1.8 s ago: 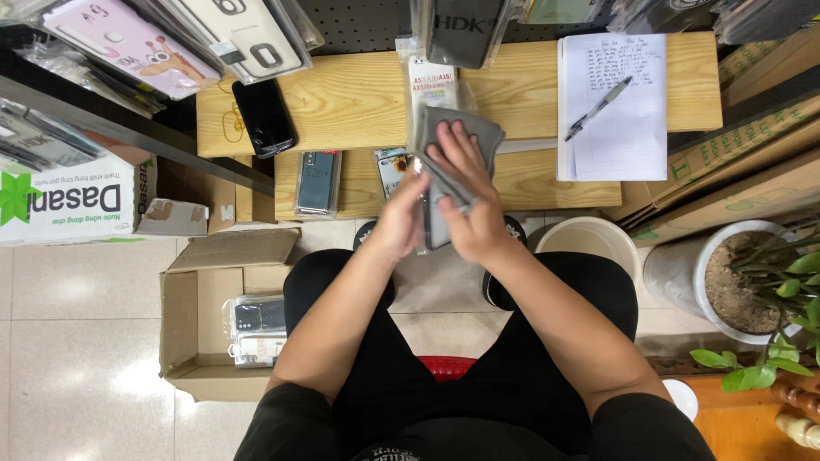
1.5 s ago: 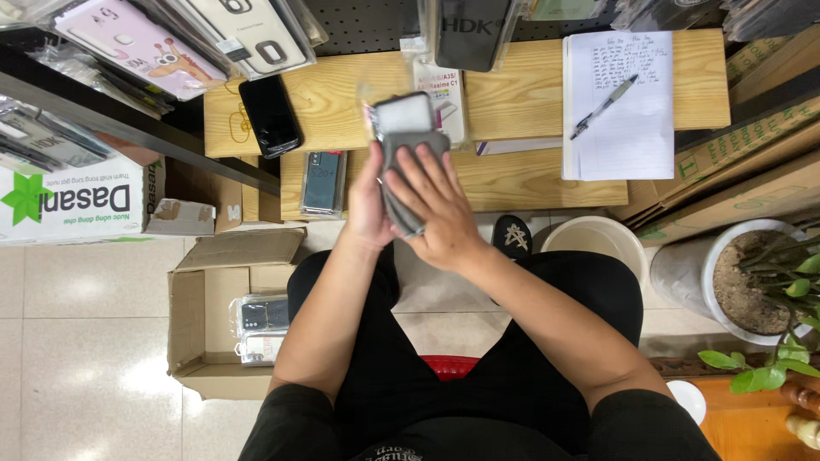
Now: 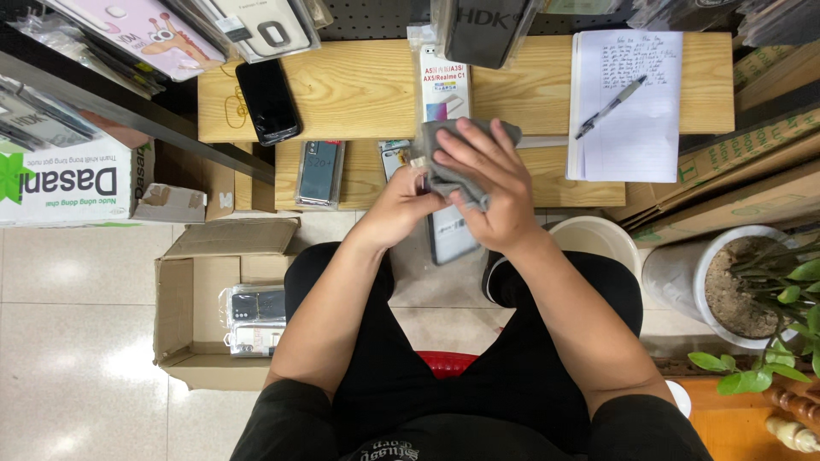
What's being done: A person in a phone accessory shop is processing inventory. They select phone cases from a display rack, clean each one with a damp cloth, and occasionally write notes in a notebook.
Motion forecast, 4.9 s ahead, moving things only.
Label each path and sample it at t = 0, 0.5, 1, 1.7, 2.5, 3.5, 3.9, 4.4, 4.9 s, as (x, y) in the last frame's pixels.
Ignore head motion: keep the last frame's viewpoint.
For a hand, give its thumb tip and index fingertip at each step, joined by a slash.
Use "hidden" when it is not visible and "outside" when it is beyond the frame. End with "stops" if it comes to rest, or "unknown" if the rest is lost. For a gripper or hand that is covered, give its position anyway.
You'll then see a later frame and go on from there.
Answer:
gray cleaning cloth: (466, 156) (457, 165) (489, 162) (451, 164) (495, 164) (495, 132) (445, 155) (455, 165) (479, 168)
dark phone case in clear plastic sleeve: (448, 215) (441, 205) (445, 204) (440, 207) (443, 211) (454, 226) (441, 231) stops
left hand: (459, 199)/(470, 180) (454, 196)/(466, 182) (447, 193)/(450, 139) (452, 191)/(452, 152) (438, 200)/(437, 139) (464, 213)/(470, 145) (453, 205)/(461, 168) (453, 208)/(461, 173) (442, 202)/(446, 152)
right hand: (446, 202)/(432, 161) (443, 209)/(423, 179) (501, 153)/(479, 141) (433, 211)/(415, 174) (509, 161)/(481, 155) (521, 137)/(498, 144) (438, 205)/(423, 165) (425, 225)/(409, 180) (487, 187)/(459, 168)

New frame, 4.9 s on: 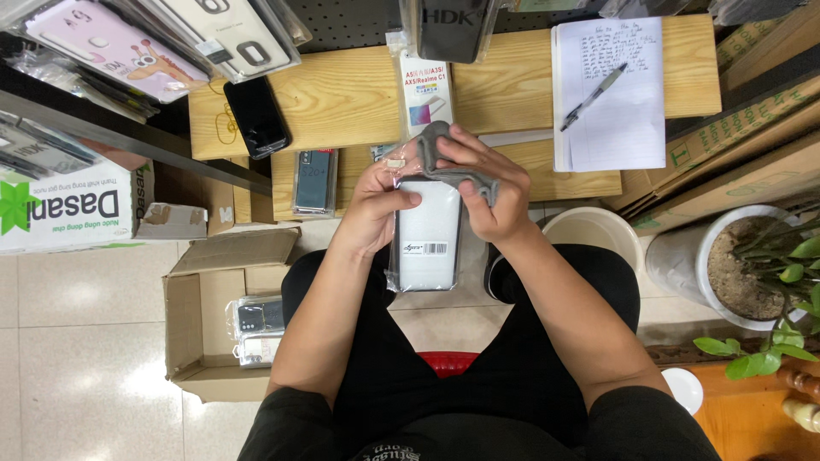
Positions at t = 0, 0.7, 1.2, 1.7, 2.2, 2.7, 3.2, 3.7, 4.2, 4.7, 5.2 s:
gray cleaning cloth: (456, 166) (466, 145) (434, 159) (444, 156) (451, 164) (460, 143) (472, 146) (446, 148) (475, 150) (490, 140) (449, 177)
dark phone case in clear plastic sleeve: (427, 230) (426, 220) (425, 233) (414, 218) (421, 206) (436, 225) (418, 204) (428, 217) (400, 161) (417, 147) (368, 133)
left hand: (426, 202)/(428, 152) (425, 192)/(419, 132) (431, 200)/(434, 139) (416, 195)/(396, 117) (414, 192)/(404, 119) (428, 217)/(435, 141) (398, 193)/(401, 116) (412, 205)/(420, 135) (370, 148)/(362, 125) (446, 171)/(436, 151) (405, 156)/(403, 151)
right hand: (465, 184)/(438, 167) (473, 169)/(445, 131) (410, 214)/(395, 168) (449, 173)/(430, 148) (457, 185)/(427, 147) (456, 155)/(450, 121) (479, 160)/(462, 162) (444, 167)/(437, 130) (502, 130)/(492, 139) (491, 134)/(490, 110) (446, 175)/(445, 140)

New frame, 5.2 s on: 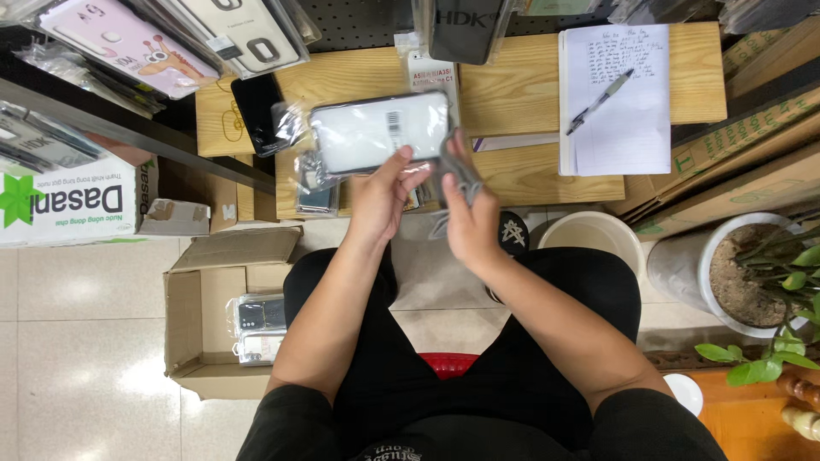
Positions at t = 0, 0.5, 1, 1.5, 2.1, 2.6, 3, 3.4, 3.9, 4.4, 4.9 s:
gray cleaning cloth: (457, 179) (441, 182) (453, 164) (445, 157) (513, 132) (430, 178) (455, 149) (507, 119) (574, 121) (569, 117) (551, 121)
dark phone case in clear plastic sleeve: (377, 133) (363, 121) (373, 135) (429, 148) (469, 181) (410, 125) (446, 164) (480, 200) (439, 152) (442, 90) (443, 98)
left hand: (414, 157)/(411, 152) (398, 138)/(398, 138) (368, 129)/(382, 130) (419, 155)/(456, 157) (460, 188)/(456, 157) (378, 134)/(407, 117) (418, 160)/(459, 142) (465, 230)/(484, 171) (418, 169)/(418, 126) (419, 118)/(397, 84) (418, 122)/(397, 86)
right hand: (454, 177)/(455, 142) (440, 184)/(435, 174) (423, 212)/(409, 179) (409, 202)/(408, 159) (528, 102)/(527, 115) (395, 223)/(387, 182) (429, 179)/(431, 136) (518, 129)/(517, 82) (635, 93)/(603, 89) (636, 98)/(608, 92) (604, 95)/(570, 96)

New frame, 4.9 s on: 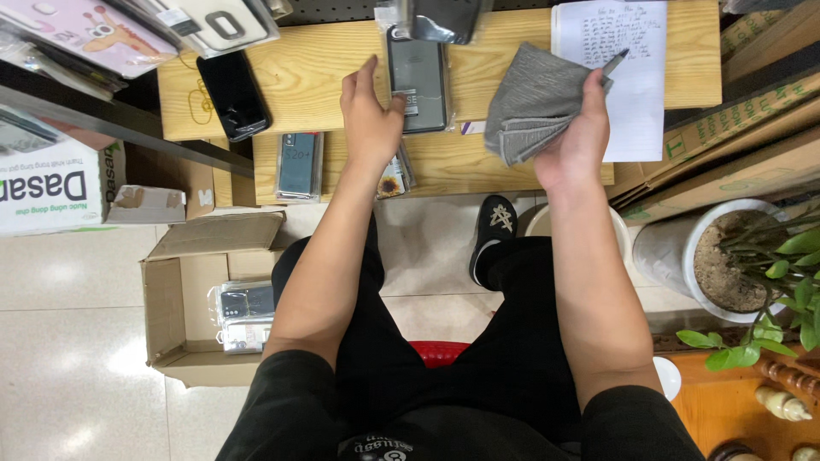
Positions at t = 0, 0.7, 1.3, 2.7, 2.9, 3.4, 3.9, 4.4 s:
gray cleaning cloth: (538, 102) (441, 131) (461, 123) (437, 80) (434, 93) (431, 102) (424, 148) (427, 106)
dark phone case in clear plastic sleeve: (418, 79) (410, 60) stops
left hand: (399, 103)/(376, 63) (412, 116)/(405, 119) (467, 162)/(454, 136) (346, 112)/(340, 73) (352, 102)/(328, 70) (335, 100)/(329, 93) (329, 106)/(321, 102) (326, 85)/(318, 79)
right hand: (595, 75)/(559, 75) (470, 122)/(469, 118) (461, 126)/(461, 116) (537, 113)/(540, 76) (533, 107)/(543, 73) (532, 98)/(532, 96) (503, 120)/(505, 115) (521, 107)/(531, 92)

